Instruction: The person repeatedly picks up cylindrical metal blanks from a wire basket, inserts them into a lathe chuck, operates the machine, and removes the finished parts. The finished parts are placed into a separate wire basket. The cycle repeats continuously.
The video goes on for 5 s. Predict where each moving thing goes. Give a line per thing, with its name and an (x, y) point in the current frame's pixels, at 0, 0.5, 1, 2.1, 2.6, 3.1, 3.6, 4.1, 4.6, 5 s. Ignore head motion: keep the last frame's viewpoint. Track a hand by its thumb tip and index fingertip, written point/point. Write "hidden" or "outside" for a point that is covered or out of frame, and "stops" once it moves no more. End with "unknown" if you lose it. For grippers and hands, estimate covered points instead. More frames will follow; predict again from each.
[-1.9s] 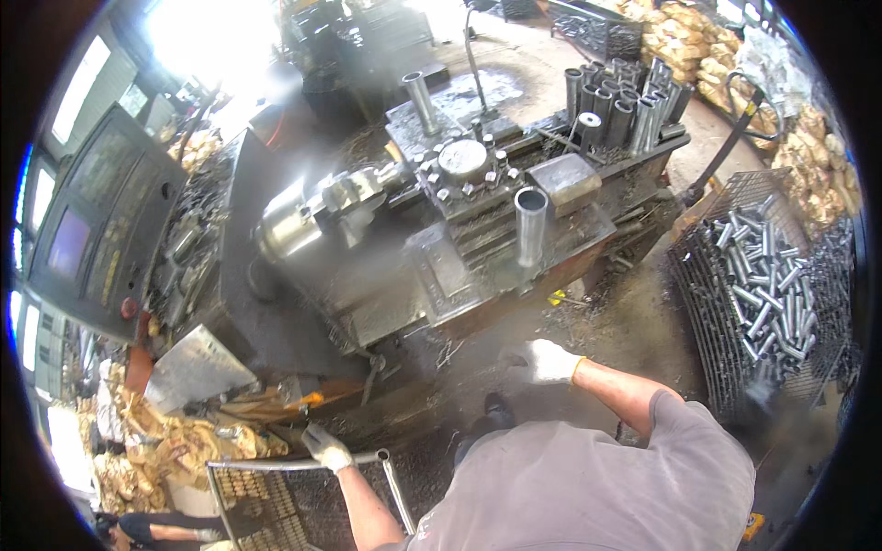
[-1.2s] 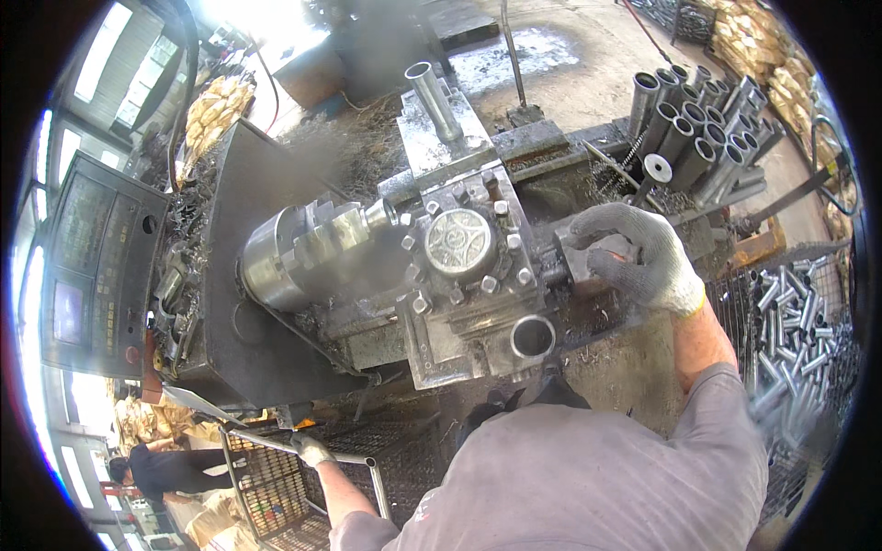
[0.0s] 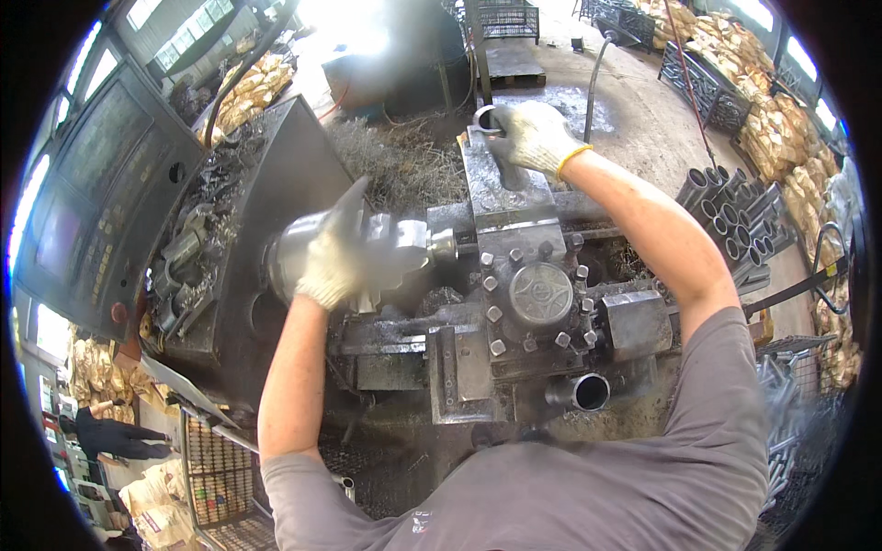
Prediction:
flared steel tube: (496, 135) (335, 266) (458, 366) (457, 372) (457, 372) (446, 364) (367, 424) (382, 406) (351, 319) (450, 242)
flared steel tube: (441, 245) (441, 245) (421, 249) (436, 413) (643, 418) (648, 284) (623, 328) stops
split metal sleeve: (412, 242) (412, 242) (412, 242) (437, 421) (447, 413) (453, 414) (448, 410) (407, 398) (381, 310) (453, 242)
left hand: (392, 241)/(361, 177) (382, 289)/(360, 280) (480, 370)/(460, 349) (421, 398)/(424, 386) (422, 419)/(399, 390) (452, 347)/(425, 320) (325, 385)/(372, 377) (357, 392)/(388, 368) (430, 314)/(437, 302) (373, 420)/(380, 418)
right hand: (490, 139)/(497, 129) (436, 223)/(430, 190) (441, 280)/(449, 257) (453, 451)/(468, 437) (607, 425)/(609, 409) (627, 308)/(644, 284) (448, 427)/(446, 406) (407, 424)/(428, 403) (414, 312)/(352, 244) (481, 261)/(468, 237)

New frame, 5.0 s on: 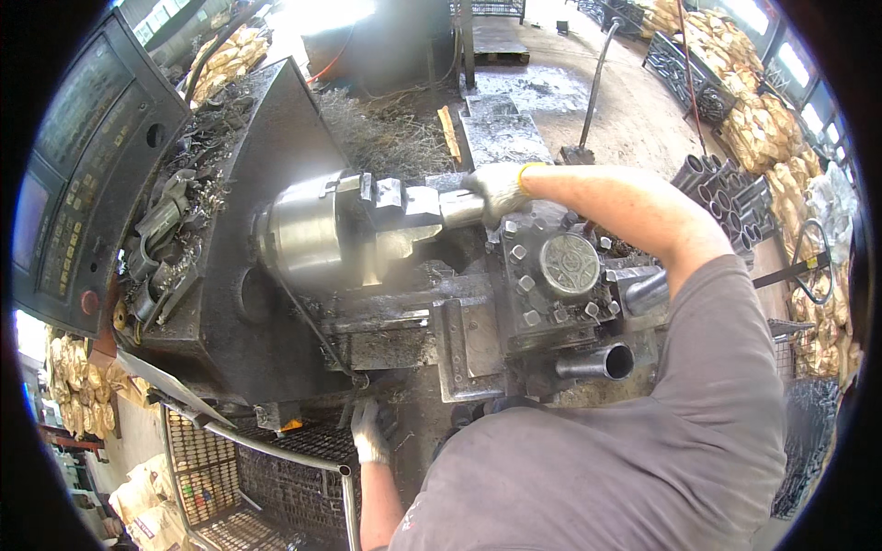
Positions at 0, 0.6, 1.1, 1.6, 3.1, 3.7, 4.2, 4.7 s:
flared steel tube: (462, 208) (431, 205) (442, 211) (442, 211) hidden hidden hidden hidden
flared steel tube: (645, 292) (645, 292) (645, 292) (645, 292) outside outside outside outside
split metal sleeve: (464, 208) (421, 205) (416, 209) (416, 209) hidden hidden hidden hidden
left hand: (371, 398)/(378, 396) (274, 444)/(291, 441) (267, 437)/(265, 439) (138, 256)/(112, 240) outside outside/(668, 550) outside unknown
right hand: (493, 228)/(475, 205) (454, 233)/(446, 216) (472, 170)/(457, 122) (718, 385)/(724, 359) outside outside unknown

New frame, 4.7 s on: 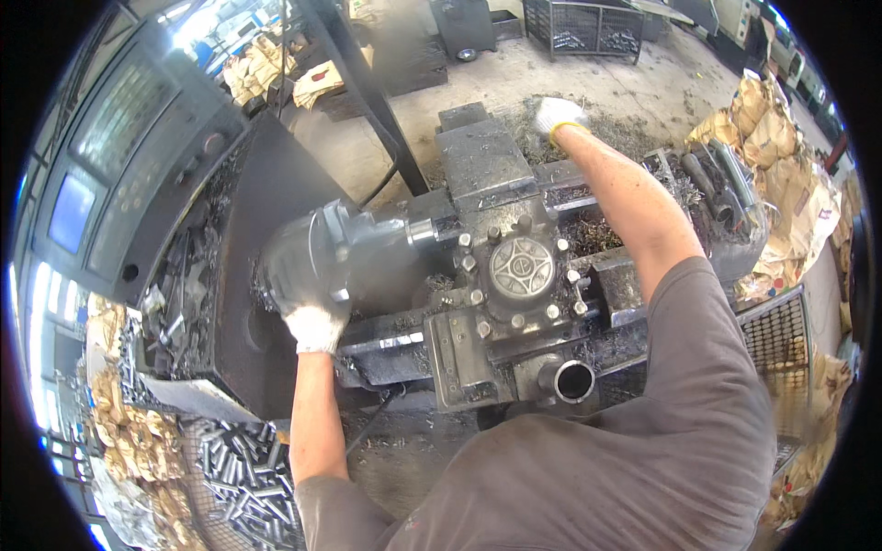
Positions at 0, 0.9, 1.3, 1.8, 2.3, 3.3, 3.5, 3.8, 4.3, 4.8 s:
flared steel tube: (568, 380) (568, 380) (568, 380) (568, 380) (568, 380) (410, 421) (396, 403) (436, 369) (446, 214) (426, 233)
flared steel tube: (420, 230) (412, 238) (507, 114) (447, 390) (559, 432) (705, 387) stops
split metal sleeve: (391, 231) (391, 231) (515, 128) (439, 411) (427, 406) (462, 359) (447, 368) (427, 361) (449, 212) (395, 235)
left hand: (328, 292)/(298, 257) (321, 264)/(302, 236) (319, 256)/(289, 230) (449, 365)/(461, 353) (408, 373)/(431, 366) (389, 376)/(419, 382) (364, 366)/(398, 361) (388, 321)/(424, 299) (392, 386)/(388, 378) (302, 461)/(318, 453)
right hand: (507, 125)/(515, 130) (447, 255)/(437, 242) (518, 161)/(532, 114) (466, 408)/(466, 401) (577, 466)/(587, 460) (472, 375)/(476, 353) (449, 369)/(464, 344) (420, 404)/(435, 369) (487, 207)/(460, 190) (454, 253)/(447, 228)

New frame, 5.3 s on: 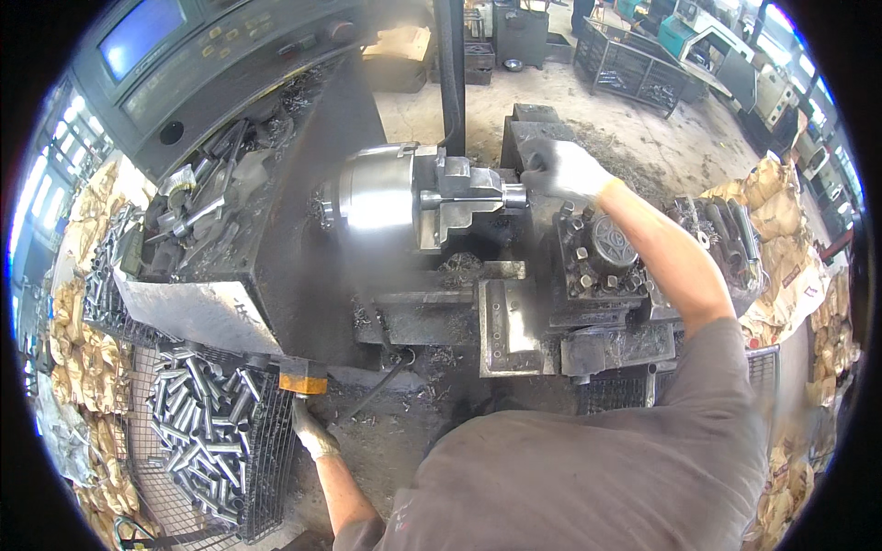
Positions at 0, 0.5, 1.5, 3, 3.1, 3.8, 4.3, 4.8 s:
flared steel tube: hidden hidden hidden (201, 416) (194, 427) outside outside outside
flared steel tube: hidden hidden hidden hidden hidden (227, 365) outside hidden
left hand: (293, 398)/(303, 396) (319, 143)/(296, 106) outside (252, 492)/(255, 493) (245, 489)/(244, 492) outside outside outside
right hand: (529, 184)/(531, 165) (564, 371)/(562, 355) (405, 498)/(400, 492) (209, 407)/(212, 402) (205, 415)/(208, 410) (220, 373)/(222, 368) outside unknown

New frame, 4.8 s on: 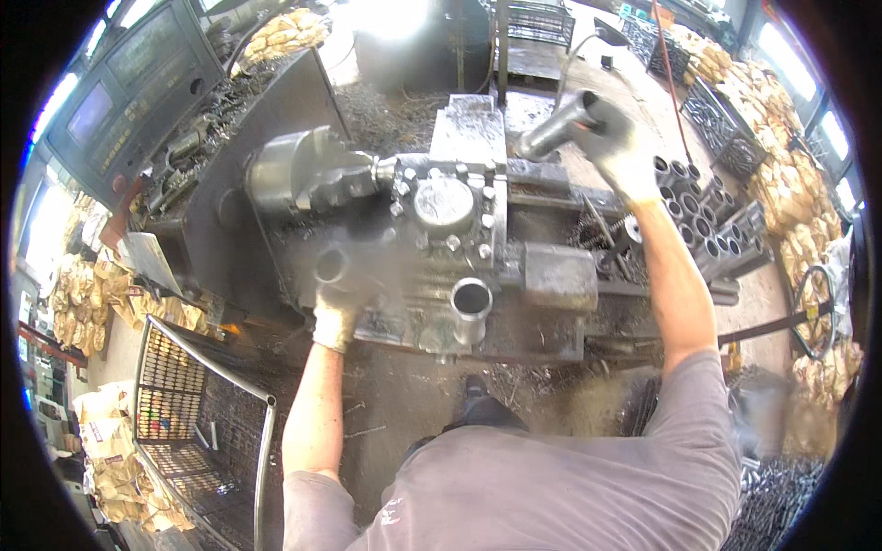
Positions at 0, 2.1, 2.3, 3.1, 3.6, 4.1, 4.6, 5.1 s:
flared steel tube: (378, 174) hidden (368, 179) (375, 137) (355, 338) (490, 361) (563, 230) (508, 232)
flared steel tube: (332, 270) (355, 282) (355, 282) (355, 282) (355, 282) (355, 282) (312, 274) (301, 317)
flared steel tube: (555, 127) hidden (457, 104) stops
split metal sleeve: hidden hidden (357, 179) (404, 139) (372, 351) (368, 332) (364, 331) (364, 313)
left hand: (364, 298)/(350, 280) (333, 204)/(325, 191) (310, 212)/(282, 166) (319, 206)/(289, 159) (356, 332)/(364, 325) (358, 341)/(337, 309) (336, 272)/(323, 254) (266, 292)/(306, 284)
right hand: (561, 127)/(569, 120) (419, 127)/(426, 127) (381, 177)/(386, 175) (436, 158)/(436, 130) (385, 379)/(408, 371) (488, 378)/(488, 361) (564, 268)/(592, 241) (360, 324)/(372, 310)

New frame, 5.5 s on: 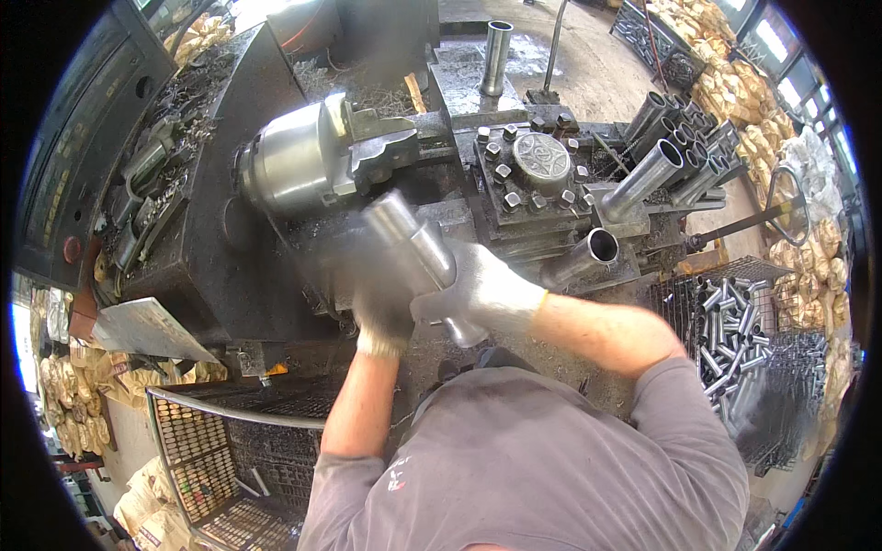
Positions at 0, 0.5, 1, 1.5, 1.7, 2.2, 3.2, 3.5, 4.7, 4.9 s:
flared steel tube: (641, 182) (641, 182) (641, 182) (641, 182) (641, 182) (641, 182) (492, 453) outside outside outside
flared steel tube: (425, 269) (433, 130) (430, 140) (415, 134) (415, 134) (415, 134) hidden hidden hidden hidden
split metal sleeve: (433, 259) (439, 128) (420, 142) (386, 134) (386, 134) (386, 134) hidden hidden hidden hidden
left hand: (371, 260)/(410, 227) (348, 299)/(354, 288) (261, 403)/(278, 398) (258, 394)/(265, 392) (194, 381)/(172, 379) (96, 220)/(69, 210) (486, 518)/(485, 517) (544, 531)/(545, 526) outside outside
right hand: (414, 312)/(427, 270) (469, 127)/(451, 108) (469, 155)/(465, 141) (433, 127)/(430, 104) (536, 104)/(524, 59) (704, 240)/(705, 224) (440, 455)/(445, 421) outside outside outside

